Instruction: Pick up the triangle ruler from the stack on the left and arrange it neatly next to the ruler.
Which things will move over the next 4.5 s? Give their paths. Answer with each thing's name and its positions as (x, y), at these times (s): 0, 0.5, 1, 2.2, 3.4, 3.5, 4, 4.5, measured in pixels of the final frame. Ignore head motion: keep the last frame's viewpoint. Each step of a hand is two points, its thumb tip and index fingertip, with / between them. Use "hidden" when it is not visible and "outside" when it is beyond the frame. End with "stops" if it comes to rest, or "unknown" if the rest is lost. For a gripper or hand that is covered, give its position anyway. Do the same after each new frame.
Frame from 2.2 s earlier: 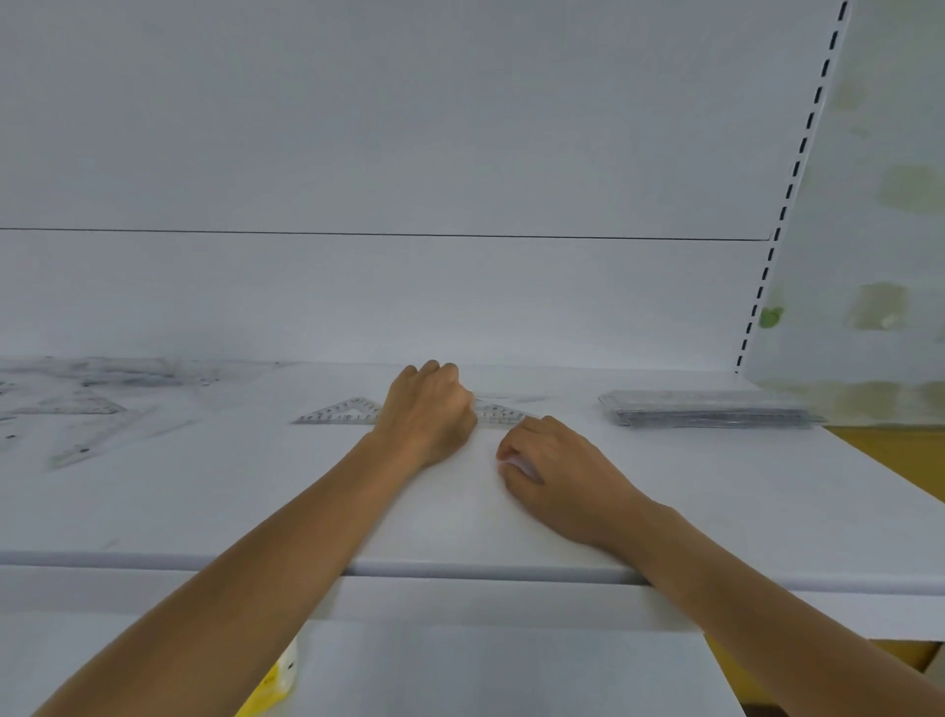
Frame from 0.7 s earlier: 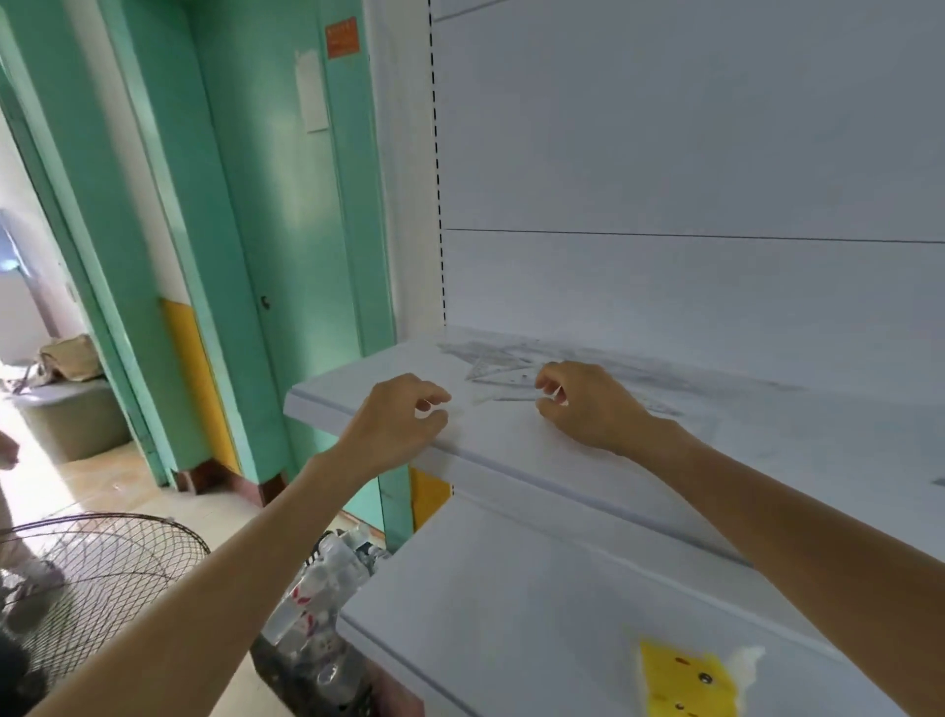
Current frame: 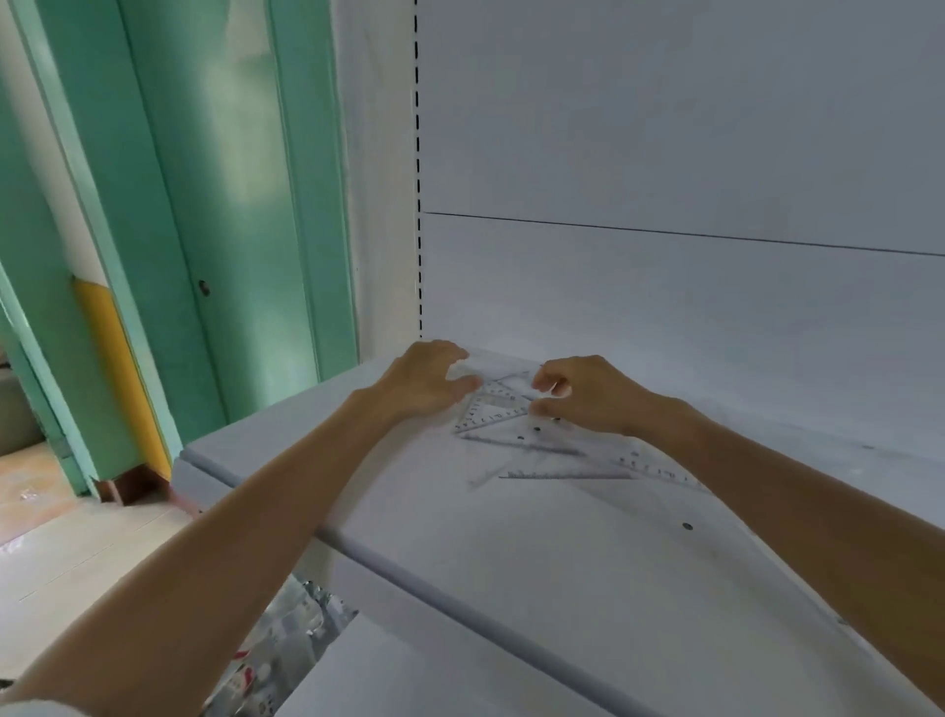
long clear triangle ruler: (484, 393) (464, 384) (447, 357) (437, 299) outside outside outside outside
clear isosceles triangle ruler: (484, 415) (471, 408) (463, 404) (457, 365) outside outside outside outside
left hand: (480, 376)/(467, 367) (478, 396)/(460, 353) (449, 365)/(418, 299) (445, 323)/(401, 273) outside outside outside outside
right hand: (526, 403)/(531, 385) (493, 406)/(509, 402) (466, 411)/(496, 349) (498, 359)/(493, 361) outside outside outside outside

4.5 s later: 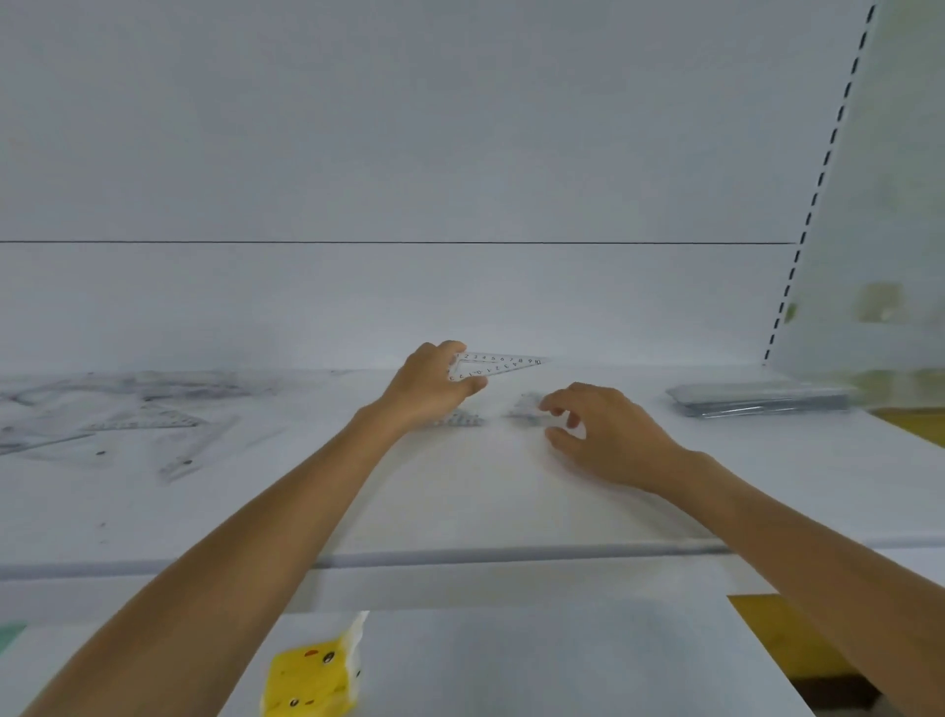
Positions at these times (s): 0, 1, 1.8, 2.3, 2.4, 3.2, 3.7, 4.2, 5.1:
long clear triangle ruler: (487, 365) (564, 404) hidden hidden hidden hidden hidden hidden hidden
small clear triangle ruler: hidden hidden hidden hidden hidden outside outside outside (84, 421)
faint clear triangle ruler: hidden hidden hidden hidden hidden (86, 394) (26, 385) outside (226, 391)
left hand: (485, 376)/(465, 344) (560, 397)/(540, 368) (147, 422)/(161, 412) outside outside outside outside outside (85, 426)/(97, 448)
right hand: (544, 427)/(534, 405) (569, 455)/(560, 436) (239, 398)/(241, 378) (97, 391)/(118, 365) (103, 386)/(128, 364) (124, 378)/(119, 384) (48, 370)/(52, 373) outside/(15, 361) (207, 402)/(257, 380)

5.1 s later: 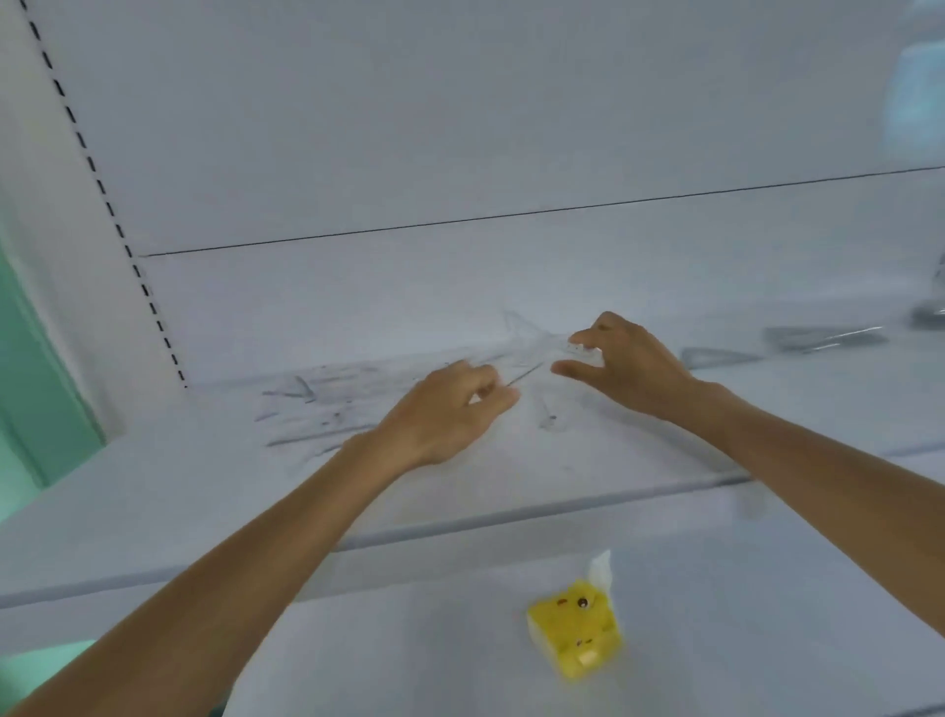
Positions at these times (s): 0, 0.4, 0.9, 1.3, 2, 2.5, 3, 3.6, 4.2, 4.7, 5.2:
small clear triangle ruler: (509, 381) (695, 361) (730, 374) (738, 331) (744, 353) (720, 353) hidden hidden hidden hidden hidden
faint clear triangle ruler: (569, 349) (787, 303) (825, 321) (843, 321) (878, 321) (878, 321) hidden hidden hidden hidden hidden
thin transparent triangle ruler: (523, 328) (523, 328) (523, 328) (523, 328) (523, 328) (523, 328) (523, 328) (524, 319) (509, 309) (489, 319) (557, 348)
faint transparent ruler: hidden hidden hidden hidden hidden hidden hidden hidden hidden (453, 374) (486, 356)
left hand: (518, 384)/(502, 409) (722, 360)/(696, 368) (741, 387)/(713, 365) (747, 334)/(713, 324) (736, 353)/(722, 351) (715, 333)/(691, 321) (510, 378)/(496, 360) (458, 352)/(457, 344) (452, 364)/(450, 355) (460, 379)/(448, 378) (499, 358)/(490, 342)
right hand: (554, 361)/(565, 340) (796, 308)/(794, 296) (825, 322)/(808, 319) (811, 320)/(789, 308) (800, 372)/(782, 382) (780, 370)/(765, 373) (567, 333)/(571, 320) (545, 307)/(520, 297) (531, 295)/(517, 296) (503, 315)/(504, 319) (568, 347)/(561, 356)

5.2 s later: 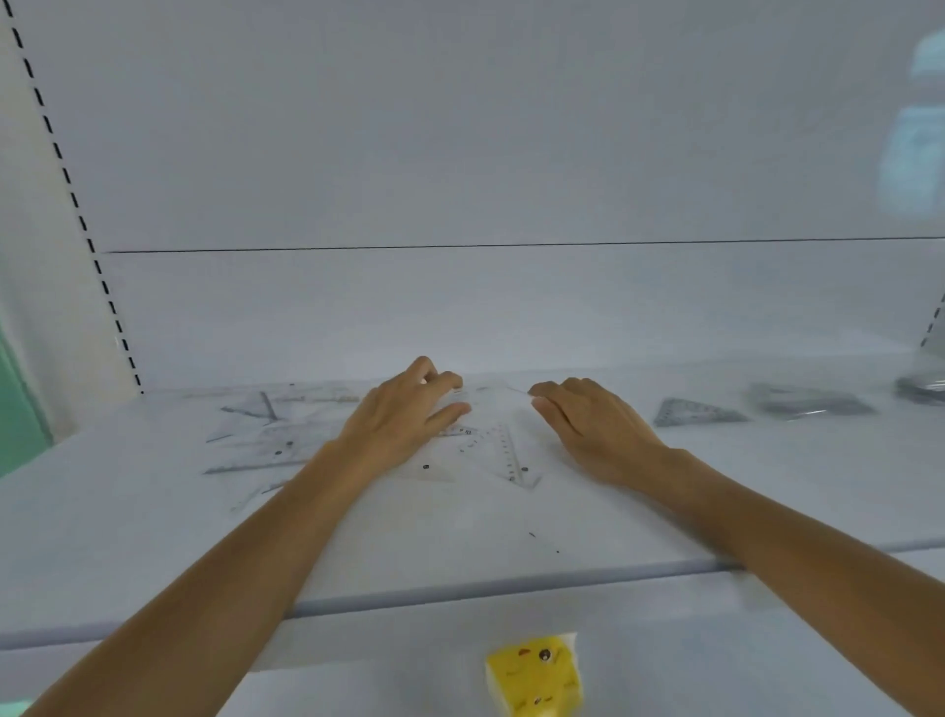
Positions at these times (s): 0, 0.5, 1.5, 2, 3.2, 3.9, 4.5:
thin transparent triangle ruler: (532, 393) (689, 382) hidden hidden hidden hidden hidden
faint transparent ruler: (455, 396) (595, 369) (917, 323) outside hidden hidden hidden
clear straight ruler: hidden hidden hidden hidden hidden (410, 426) (379, 425)
left hand: (468, 401)/(461, 380) (577, 383)/(580, 352) (916, 334)/(898, 313) outside (843, 363)/(837, 362) (370, 446)/(369, 427) (363, 439)/(362, 409)
right hand: (541, 395)/(534, 402) (692, 387)/(680, 365) outside/(942, 393) outside outside/(926, 348) (510, 406)/(500, 377) (406, 422)/(401, 399)

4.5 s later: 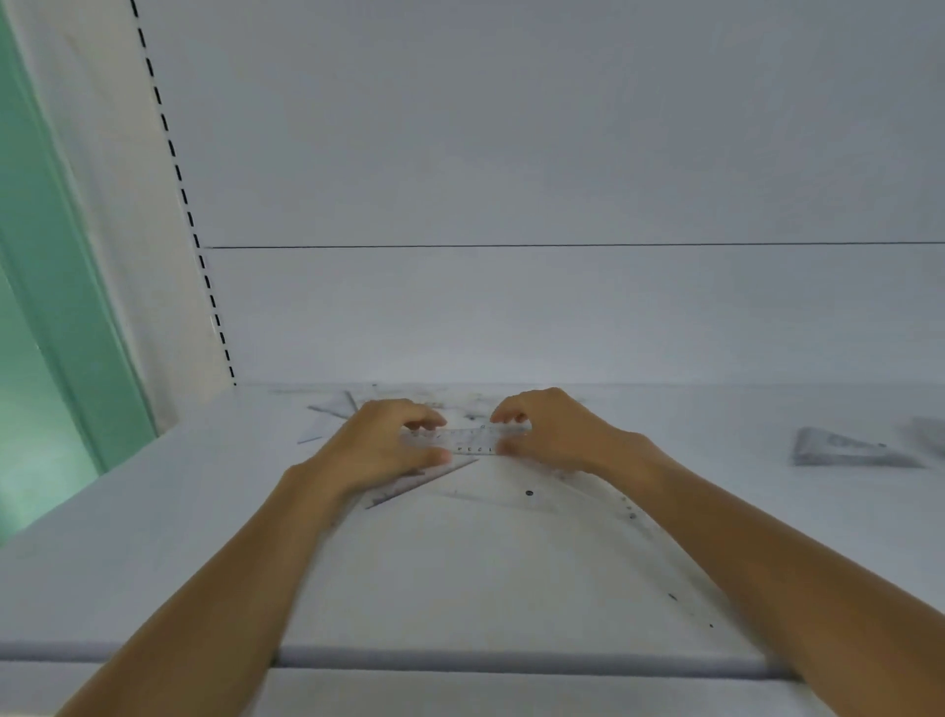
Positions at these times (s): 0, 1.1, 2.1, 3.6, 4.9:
clear straight ruler: (467, 439) (488, 384) (478, 409) outside hidden
clear triangle ruler with dot: hidden (428, 473) (381, 495) outside (852, 424)
left hand: (451, 453)/(448, 419) (445, 464)/(448, 453) (341, 450)/(350, 438) outside (837, 431)/(817, 421)
right hand: (496, 437)/(488, 411) (527, 389)/(541, 382) (492, 398)/(498, 396) outside outside/(931, 494)

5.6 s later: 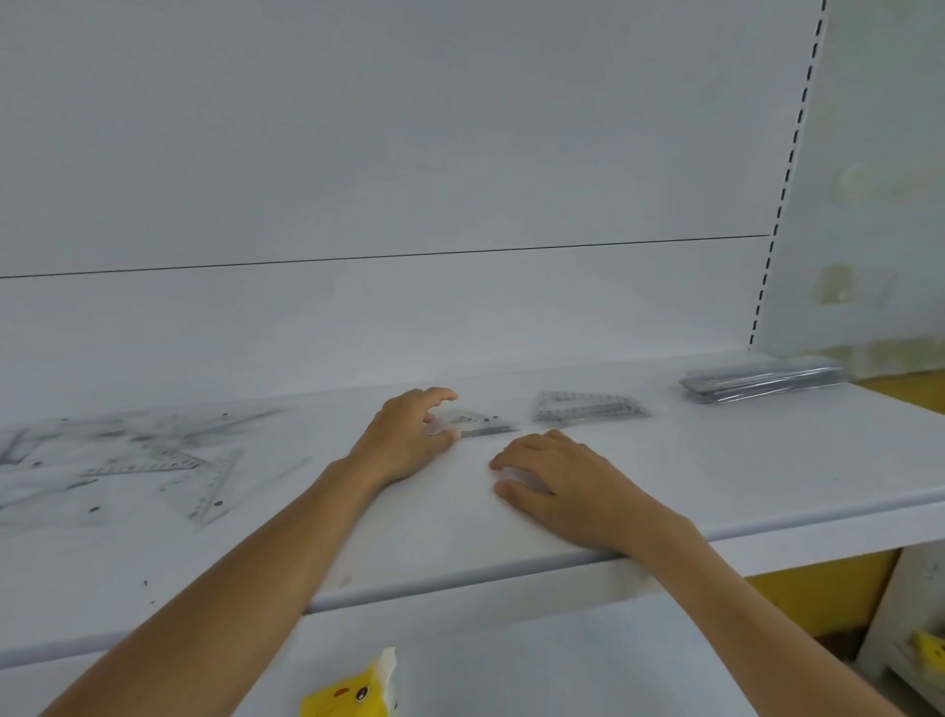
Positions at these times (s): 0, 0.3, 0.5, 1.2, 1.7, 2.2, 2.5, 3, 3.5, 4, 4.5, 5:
clear numbered triangle ruler: (204, 485) (204, 485) (165, 503) outside outside (95, 528) (251, 466) (351, 426) (404, 386) (469, 404) (479, 416) (458, 422)
transparent triangle ruler with dot: hidden hidden hidden (110, 554) (36, 620) (287, 446) (444, 391) (444, 423) (451, 424) hidden hidden hidden
left hand: (458, 427)/(459, 394) (433, 413)/(437, 393) (325, 455)/(330, 425) outside/(47, 554) outside/(3, 616) (65, 538)/(146, 476) (262, 486)/(291, 429) (368, 454)/(364, 408) (413, 407)/(399, 370) (470, 412)/(466, 378) (475, 431)/(473, 387) (416, 411)/(412, 386)
right hand: (492, 475)/(483, 455) (491, 478)/(486, 461) (413, 477)/(412, 450) (143, 540)/(161, 529) (4, 675)/(111, 585) (322, 465)/(310, 456) (462, 400)/(451, 382) (464, 416)/(452, 415) (469, 442)/(459, 434) (475, 478)/(458, 463) (479, 475)/(470, 468) (462, 464)/(458, 455)

